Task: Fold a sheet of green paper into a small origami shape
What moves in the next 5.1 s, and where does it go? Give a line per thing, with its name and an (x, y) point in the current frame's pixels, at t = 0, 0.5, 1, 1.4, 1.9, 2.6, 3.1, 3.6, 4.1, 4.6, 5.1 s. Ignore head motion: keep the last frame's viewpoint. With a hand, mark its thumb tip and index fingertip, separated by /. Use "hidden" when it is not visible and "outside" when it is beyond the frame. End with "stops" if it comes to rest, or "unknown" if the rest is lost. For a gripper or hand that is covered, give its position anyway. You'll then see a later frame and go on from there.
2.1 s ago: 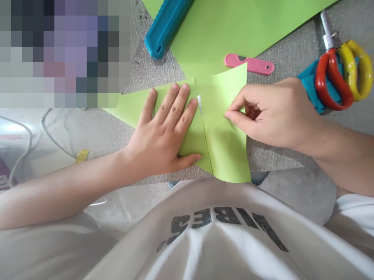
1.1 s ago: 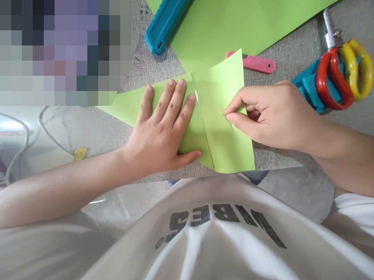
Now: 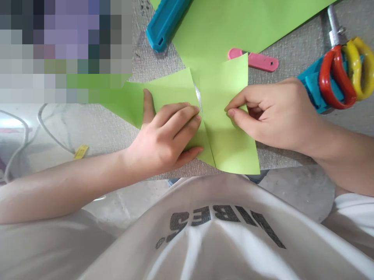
green paper square with diagonal crease: (164, 105) (166, 106) (166, 106) (159, 103) (159, 104) (157, 104) (157, 103) (157, 102) (151, 102) stops
green paper offcut strip: (225, 113) (225, 110) (226, 111) (219, 101) (216, 94) (220, 93) (221, 91) (221, 88) (217, 77) (220, 78) (223, 75)
left hand: (195, 143)/(204, 122) (200, 147)/(200, 126) (199, 148)/(200, 127) (200, 144)/(196, 121) (199, 148)/(195, 138) (200, 146)/(196, 137) (195, 143)/(196, 142) (195, 143)/(199, 142) (195, 137)/(198, 136) stops
right hand: (228, 111)/(226, 118) (227, 117)/(230, 124) (228, 122)/(231, 129) (221, 123)/(224, 122) (226, 120)/(232, 126) (229, 119)/(229, 122) (223, 119)/(232, 125) (225, 126)/(229, 130) (224, 123)/(229, 126) (227, 129)/(229, 128) (233, 134)/(232, 131)

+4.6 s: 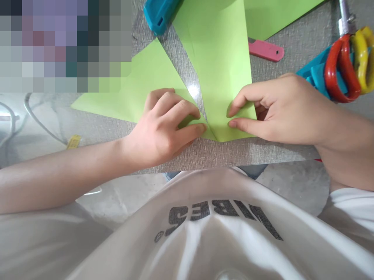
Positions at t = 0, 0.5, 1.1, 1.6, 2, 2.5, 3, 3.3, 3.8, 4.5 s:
green paper square with diagonal crease: (149, 88) (148, 89) (148, 90) (144, 95) (142, 123) stops
green paper offcut strip: (222, 66) (226, 64) (233, 65) outside outside outside outside hidden outside hidden
small pink cutter: (262, 49) (262, 49) (262, 49) (262, 49) (262, 49) (260, 42) (264, 22) (265, 20) (267, 19) hidden
left hand: (192, 129)/(199, 131) (195, 129)/(197, 131) (193, 131)/(193, 131) (200, 132)/(194, 128) (219, 81)/(208, 79) (235, 37)/(225, 40) (245, 34)/(240, 22) (252, 35)/(245, 20) (254, 50)/(245, 16) (237, 9)/(233, 4)
right hand: (228, 122)/(230, 121) (233, 128)/(233, 124) (236, 130)/(236, 128) (254, 78)/(248, 81) outside outside outside outside outside/(320, 5) outside

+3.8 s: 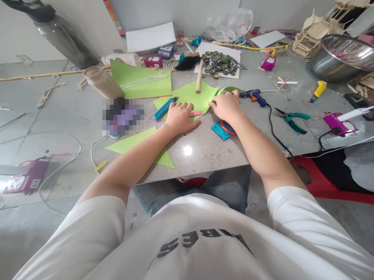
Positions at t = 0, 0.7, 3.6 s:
green paper offcut strip: (230, 91) (223, 82) hidden
small pink cutter: (195, 114) hidden (174, 104)
left hand: (197, 121)/(191, 113) (186, 112)/(186, 111) outside/(267, 271)
right hand: (205, 103)/(213, 109) (207, 94)/(203, 95) (123, 180)/(130, 186)

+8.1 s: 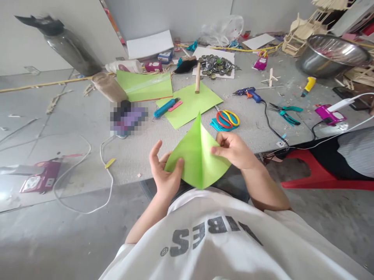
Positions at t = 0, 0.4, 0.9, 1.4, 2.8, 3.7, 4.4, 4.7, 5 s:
green paper square with diagonal crease: (199, 156) (193, 159) (197, 161) (194, 164) (196, 160) (199, 160) (193, 108) (192, 117) (191, 126)
left hand: (179, 156)/(160, 141) (168, 156)/(161, 141) (167, 178)/(180, 171) (167, 173)/(176, 171) (175, 174)/(172, 159) (182, 180)/(177, 164) (185, 112)/(182, 108) (186, 101)/(183, 102) (186, 109)/(178, 105)
right hand: (202, 156)/(221, 149) (213, 148)/(216, 140) (221, 155)/(210, 156) (219, 160)/(212, 161) (215, 152)/(221, 159) (217, 149)/(222, 154) (210, 101)/(211, 90) (183, 105)/(189, 108) (181, 110)/(187, 113)

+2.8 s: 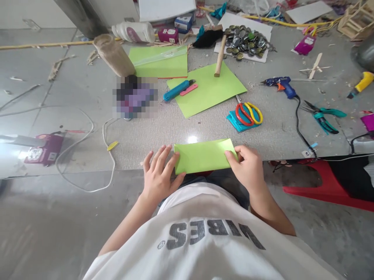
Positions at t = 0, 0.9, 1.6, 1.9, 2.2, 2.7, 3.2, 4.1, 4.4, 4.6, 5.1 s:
green paper square with diagonal crease: (205, 156) (208, 158) (215, 95) (208, 106) (205, 117) (207, 116) (207, 119) (202, 114) (203, 122) (202, 125) (201, 128)
left hand: (179, 168)/(178, 151) (188, 178)/(184, 160) (204, 100)/(201, 94) (205, 85)/(199, 86) (203, 95)/(192, 88) (200, 91)/(193, 100) (206, 88)/(192, 104) (199, 97)/(192, 105) (200, 98)/(196, 104) (193, 92)/(189, 86) (147, 97)/(146, 92)
right hand: (228, 151)/(233, 160) (230, 149)/(234, 155) (244, 89)/(242, 74) (200, 89)/(206, 94) (197, 95)/(203, 101) (202, 92)/(212, 112) (204, 92)/(215, 110) (206, 101)/(211, 115) (206, 96)/(211, 115) (204, 95)/(211, 115) (198, 102)/(211, 117)

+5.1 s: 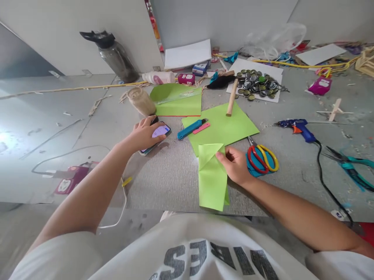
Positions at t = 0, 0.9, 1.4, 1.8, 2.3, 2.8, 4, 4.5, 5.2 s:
green paper square with diagonal crease: (212, 176) (200, 189) (201, 189) (202, 187) (199, 186) (200, 187) (203, 187) (206, 190) (208, 191)
left hand: (164, 134)/(163, 127) (201, 169)/(191, 149) (201, 168)/(193, 147) (180, 149)/(180, 136) (145, 153)/(135, 142) (154, 154)/(147, 146) (201, 164)/(189, 148) (202, 163)/(192, 156) (201, 164)/(198, 158)
right hand: (210, 152)/(223, 162) (197, 164)/(209, 171) (202, 158)/(211, 167) (204, 158)/(208, 161) (201, 160)/(213, 167) (201, 160)/(213, 168) (201, 165)/(213, 165) (202, 159)/(212, 162) (203, 159)/(212, 161)

